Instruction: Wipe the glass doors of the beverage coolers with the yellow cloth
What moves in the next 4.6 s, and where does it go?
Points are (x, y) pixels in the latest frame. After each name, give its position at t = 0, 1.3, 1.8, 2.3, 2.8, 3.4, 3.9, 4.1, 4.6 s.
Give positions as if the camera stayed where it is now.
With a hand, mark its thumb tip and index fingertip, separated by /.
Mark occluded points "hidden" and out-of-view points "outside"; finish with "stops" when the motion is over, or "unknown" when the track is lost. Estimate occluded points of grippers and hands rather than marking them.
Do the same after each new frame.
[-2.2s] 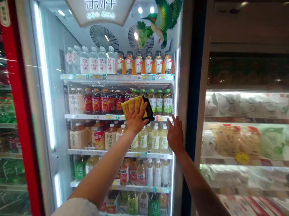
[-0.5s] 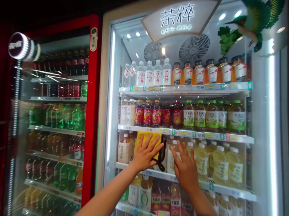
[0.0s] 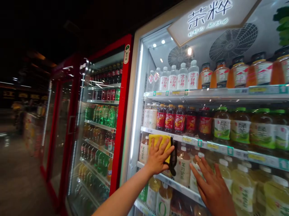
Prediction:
yellow cloth with black trim: (162, 151) (128, 135) (130, 130) (126, 164) (128, 158) (134, 164) (146, 167) (145, 145) (161, 155)
left hand: (168, 162)/(172, 146) (134, 139)/(132, 128) (132, 136)/(135, 125) (130, 168)/(134, 158) (133, 165)/(136, 156) (138, 174)/(143, 167) (151, 180)/(157, 172) (154, 156)/(152, 141) (169, 170)/(173, 155)
right hand: (200, 179)/(189, 166) (158, 159)/(152, 150) (155, 159)/(150, 151) (147, 184)/(142, 173) (148, 179)/(143, 165) (163, 179)/(157, 162) (177, 190)/(167, 169) (190, 198)/(179, 174) outside/(202, 189)

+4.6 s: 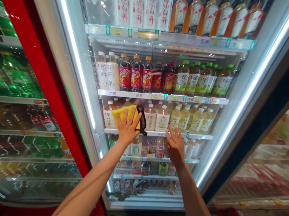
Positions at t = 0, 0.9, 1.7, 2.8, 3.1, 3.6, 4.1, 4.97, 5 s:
yellow cloth with black trim: (128, 119) (157, 136) (172, 120) (200, 118) (202, 134) (214, 132) (223, 131) (220, 144) (219, 143)
left hand: (138, 128)/(141, 115) (159, 144)/(170, 138) (177, 131)/(188, 120) (204, 129)/(216, 117) (201, 141)/(217, 140) (214, 139)/(231, 138) (225, 140)/(242, 137) (223, 150)/(235, 147) (223, 151)/(235, 149)
right hand: (172, 142)/(164, 131) (190, 146)/(181, 137) (205, 145)/(196, 134) (227, 147)/(218, 141) (234, 150)/(225, 145) (243, 151)/(233, 145) (266, 146)/(255, 137) (256, 154)/(247, 147) (255, 154)/(247, 147)

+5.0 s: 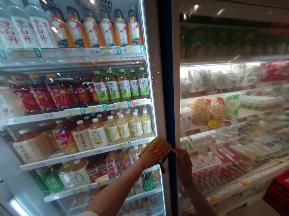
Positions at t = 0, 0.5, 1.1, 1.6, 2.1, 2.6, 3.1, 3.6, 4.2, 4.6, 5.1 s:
yellow cloth with black trim: (156, 149) (142, 159) (125, 149) (99, 158) (90, 166) (80, 168) (63, 183) (51, 192) (51, 201) (32, 205) (4, 210)
left hand: (160, 157)/(169, 152) (143, 167)/(154, 163) (131, 162)/(136, 150) (109, 169)/(112, 156) (103, 176)/(104, 159) (95, 178)/(95, 161) (71, 193)/(76, 179) (58, 203)/(64, 188) (57, 211)/(62, 196) (44, 213)/(46, 192) (25, 213)/(15, 196)
right hand: (179, 155)/(171, 149) (169, 162)/(162, 152) (158, 159)/(151, 146) (146, 171)/(136, 160) (145, 172)/(134, 162) (143, 173)/(134, 164) (112, 191)/(104, 179) (92, 195)/(81, 187) (96, 198)/(89, 185) (94, 199)/(80, 191) (88, 202)/(71, 199)

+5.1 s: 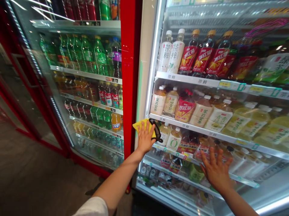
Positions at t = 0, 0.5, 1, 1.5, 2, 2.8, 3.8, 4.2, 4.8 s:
yellow cloth with black trim: (146, 129) (141, 123) (141, 131) (142, 135) (148, 139) (166, 133) (217, 152) (213, 154) (229, 152)
left hand: (153, 138)/(154, 124) (148, 130)/(147, 117) (149, 134)/(144, 124) (148, 136)/(141, 129) (154, 144)/(151, 135) (172, 137)/(174, 129) (223, 161)/(236, 153) (204, 159)/(208, 148) (191, 159)/(196, 151)
right hand: (201, 162)/(202, 153) (201, 163)/(202, 153) (201, 163)/(203, 153) (203, 164)/(204, 152) (202, 165)/(201, 156) (202, 169)/(198, 164) (257, 190)/(249, 179) (205, 152)/(206, 143) (211, 150)/(214, 142)

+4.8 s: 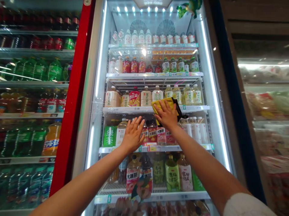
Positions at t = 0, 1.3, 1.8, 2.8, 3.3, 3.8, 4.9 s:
yellow cloth with black trim: (166, 110) (184, 114) (202, 114) (219, 107) (224, 105) (226, 116) (206, 124)
left hand: (143, 133)/(144, 121) (166, 133)/(172, 121) (179, 136)/(183, 123) (192, 134)/(208, 119) (193, 132)/(208, 120) (192, 136)/(199, 128) (173, 145)/(178, 130)
right hand: (156, 116)/(154, 107) (180, 117)/(172, 111) (200, 119)/(191, 109) (217, 109)/(210, 101) (215, 105)/(215, 96) (216, 117)/(219, 107) (197, 124)/(196, 115)

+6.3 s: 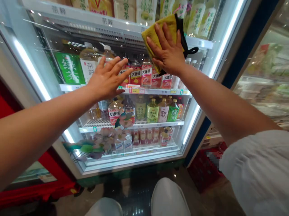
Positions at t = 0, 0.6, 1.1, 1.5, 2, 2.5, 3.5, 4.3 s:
yellow cloth with black trim: (164, 42) (144, 53) (142, 58) (121, 56) (104, 56) (84, 56) (27, 31) outside
left hand: (126, 89)/(128, 69) (113, 95)/(111, 68) (97, 97)/(102, 69) (84, 84)/(86, 56) (69, 85)/(67, 56) (60, 88)/(59, 61) (33, 91)/(15, 59) (3, 94)/outside
right hand: (155, 53)/(154, 60) (139, 71)/(131, 63) (135, 74)/(124, 65) (111, 70)/(99, 55) (97, 72)/(83, 59) (77, 68)/(62, 59) (18, 49)/outside outside

